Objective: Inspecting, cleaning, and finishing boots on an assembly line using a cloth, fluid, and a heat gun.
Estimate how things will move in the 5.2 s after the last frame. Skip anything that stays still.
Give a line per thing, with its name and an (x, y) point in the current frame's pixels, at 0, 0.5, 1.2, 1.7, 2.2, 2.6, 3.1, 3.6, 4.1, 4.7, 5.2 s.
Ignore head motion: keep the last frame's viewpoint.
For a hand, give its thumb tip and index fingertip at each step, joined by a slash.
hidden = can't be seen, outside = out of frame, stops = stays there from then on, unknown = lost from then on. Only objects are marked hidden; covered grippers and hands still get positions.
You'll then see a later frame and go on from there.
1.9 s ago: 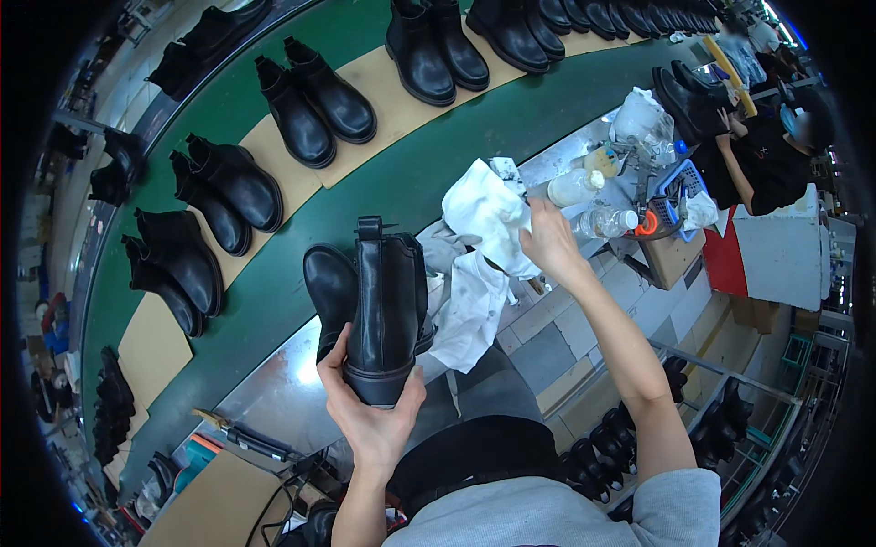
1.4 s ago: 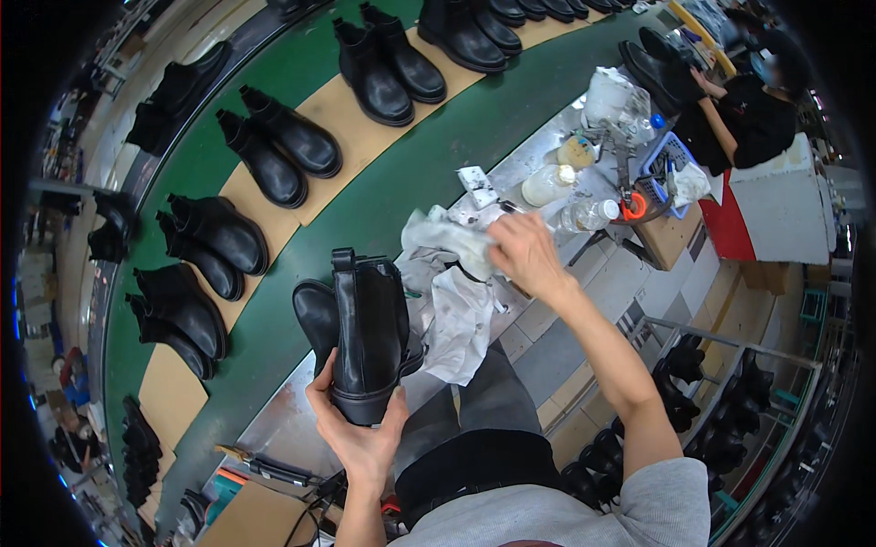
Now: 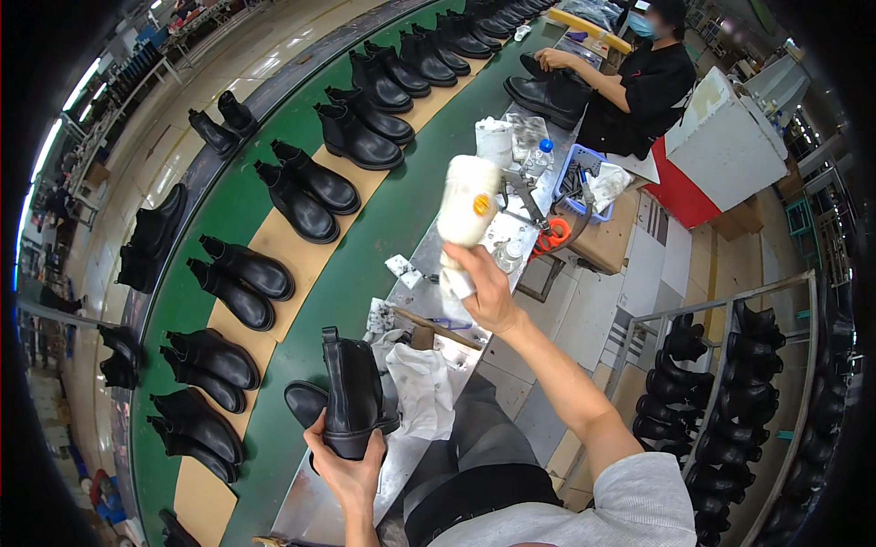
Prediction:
black leather ankle boot: (353, 394) (352, 383) (364, 382) (361, 373) (372, 369) (370, 378) (352, 387) (323, 394) (327, 397) hidden hidden
white cloth: (456, 278) (483, 336) (434, 400) (406, 402) (408, 409) (391, 398) (427, 337) stops
bottle of cream-colored fluid: (468, 202) (451, 252) stops
left hand: (374, 434)/(329, 421) (381, 421)/(329, 406) (407, 424)/(344, 410) (397, 418)/(342, 404) (410, 414)/(351, 402) (406, 413)/(351, 407) (371, 423)/(328, 423) (343, 440)/(297, 463) (372, 441)/(329, 470) (381, 422)/(332, 449) (398, 387)/(342, 411)
right hand: (461, 275)/(447, 248) (442, 316)/(437, 319) (395, 394)/(395, 382) (380, 389)/(382, 378) (387, 400)/(389, 379) (383, 372)/(385, 363) (445, 314)/(418, 290) (598, 107)/(606, 98) (572, 125)/(582, 107) (574, 71)/(571, 60) (545, 72)/(538, 64)

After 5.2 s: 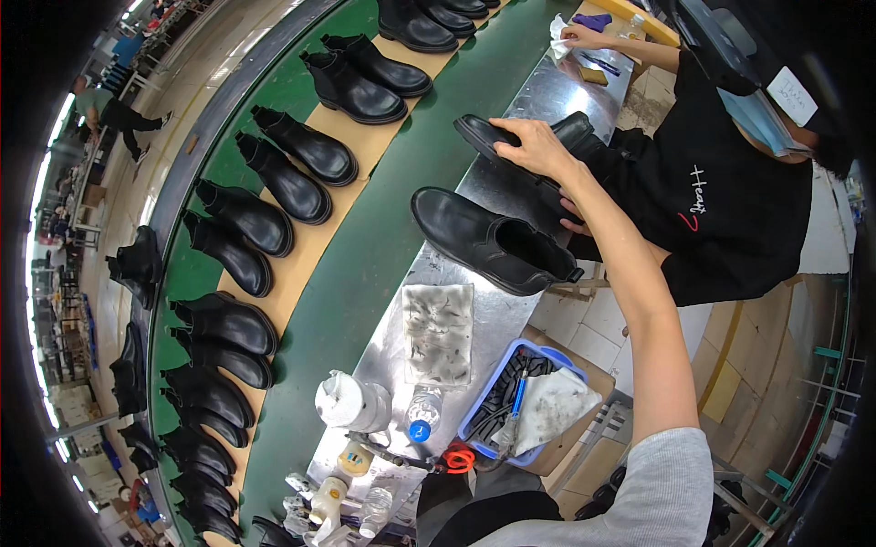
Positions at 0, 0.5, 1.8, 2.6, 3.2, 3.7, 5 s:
black leather Chelsea boot: (527, 150) (525, 155) (530, 151) (518, 161) (517, 175) stops
right hand: (500, 146)/(493, 121) (496, 133)/(499, 118) (519, 108)/(515, 92) (488, 135)/(509, 140) (512, 136)/(517, 135) (595, 153)/(589, 145) (593, 184)/(588, 178)

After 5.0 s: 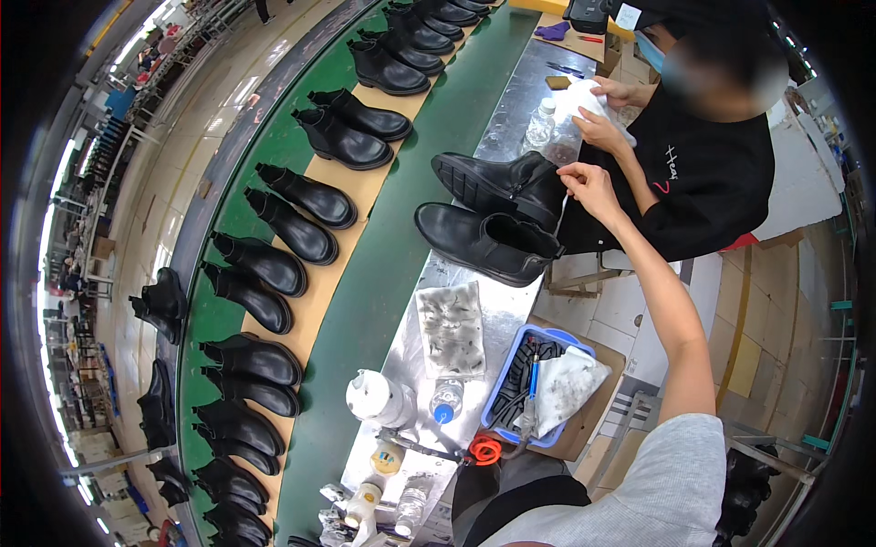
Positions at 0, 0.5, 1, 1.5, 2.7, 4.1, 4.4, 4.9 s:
right hand: (565, 180)/(561, 176) (564, 185)/(562, 178) (558, 188)/(556, 182) (559, 194)/(557, 187) (572, 183)/(558, 193) (561, 235)/(549, 234) stops

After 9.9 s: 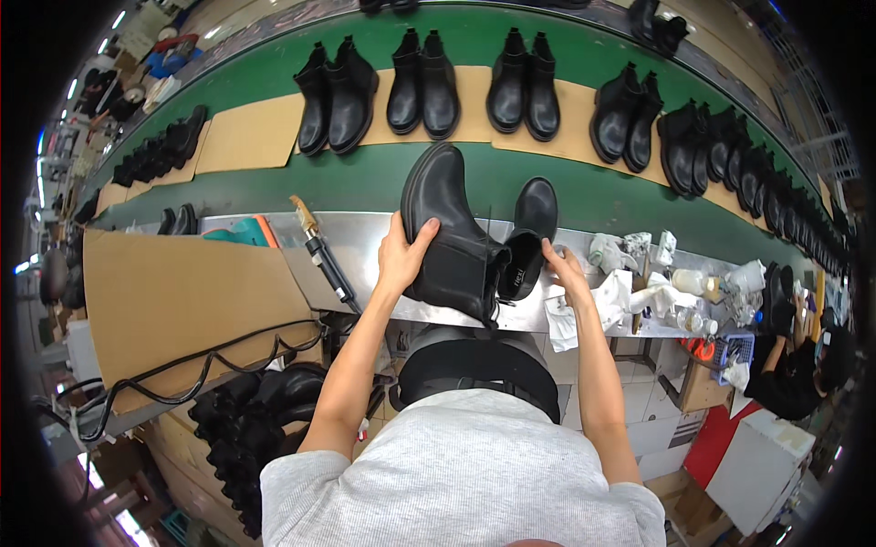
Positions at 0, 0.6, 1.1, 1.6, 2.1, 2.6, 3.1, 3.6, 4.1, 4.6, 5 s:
black leather ankle boot: (449, 239) (489, 205) (479, 211) (427, 226) (565, 274) (614, 331) (619, 321) (624, 320) (619, 312) stops
black leather ankle boot: (527, 239) (545, 221) (542, 227) (548, 253) stops
stained white rag: (589, 306) (589, 306) (589, 306) (589, 306) (610, 338) (614, 389) (648, 350) (689, 350) (644, 369) stops
left hand: (432, 221)/(413, 211) (463, 205)/(456, 184) (458, 216)/(441, 183) (439, 204)/(458, 196) (540, 285)/(549, 246) (614, 350)/(600, 284) (616, 350)/(605, 289) (616, 358)/(609, 298) (616, 363)/(599, 289) (615, 359)/(600, 289) (612, 358)/(605, 285)
right hand: (543, 242)/(563, 251) (545, 241)/(532, 233) (559, 245)/(549, 236) (615, 306)/(636, 297) (592, 404)/(600, 385) (639, 385)/(642, 381) (677, 342)/(690, 331) (711, 334)/(723, 312) (634, 360)/(643, 345) (628, 364)/(641, 352) (630, 361)/(640, 352)

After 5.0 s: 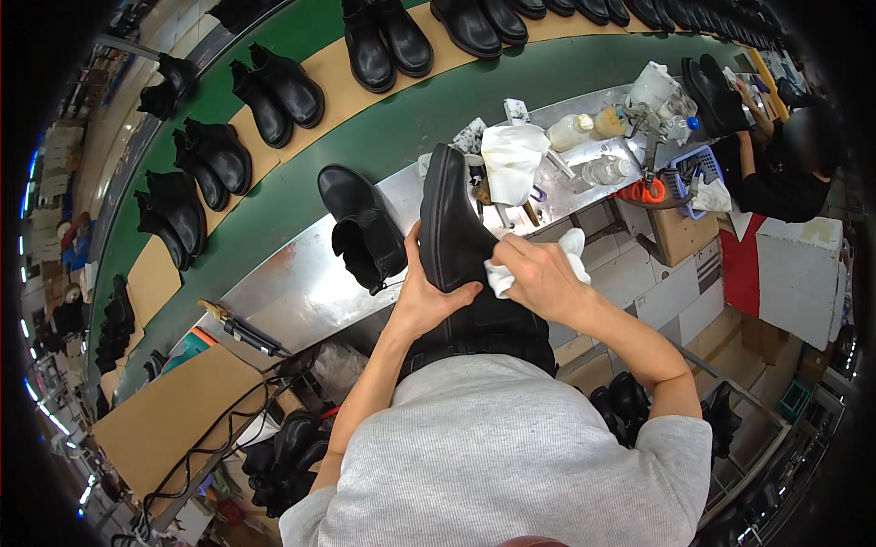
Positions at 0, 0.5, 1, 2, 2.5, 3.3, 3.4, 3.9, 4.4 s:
black leather ankle boot: (457, 230) (452, 229) (450, 232) (450, 235) (437, 237) (365, 251) (336, 255) (341, 246) (373, 235)
white cloth: (513, 163) (513, 163) (513, 163) (513, 163) (513, 163) (513, 163) (513, 163) (513, 124) (594, 178)
stained white rag: (539, 267) (508, 274) (534, 268) (537, 275) (498, 287) (521, 273) (522, 217) (496, 202) (496, 202)
left hand: (477, 287)/(420, 218) (477, 291)/(419, 222) (476, 292)/(418, 224) (471, 292)/(411, 229) (464, 292)/(403, 231) (397, 297)/(354, 254) (363, 291)/(332, 255) (361, 282)/(325, 243) (391, 276)/(353, 230)
right hand: (507, 277)/(504, 263) (498, 273)/(494, 244) (506, 283)/(494, 254) (505, 284)/(508, 270) (498, 268)/(483, 237) (507, 241)/(480, 219) (492, 189)/(472, 171) (498, 149)/(510, 135) (610, 159)/(608, 144)

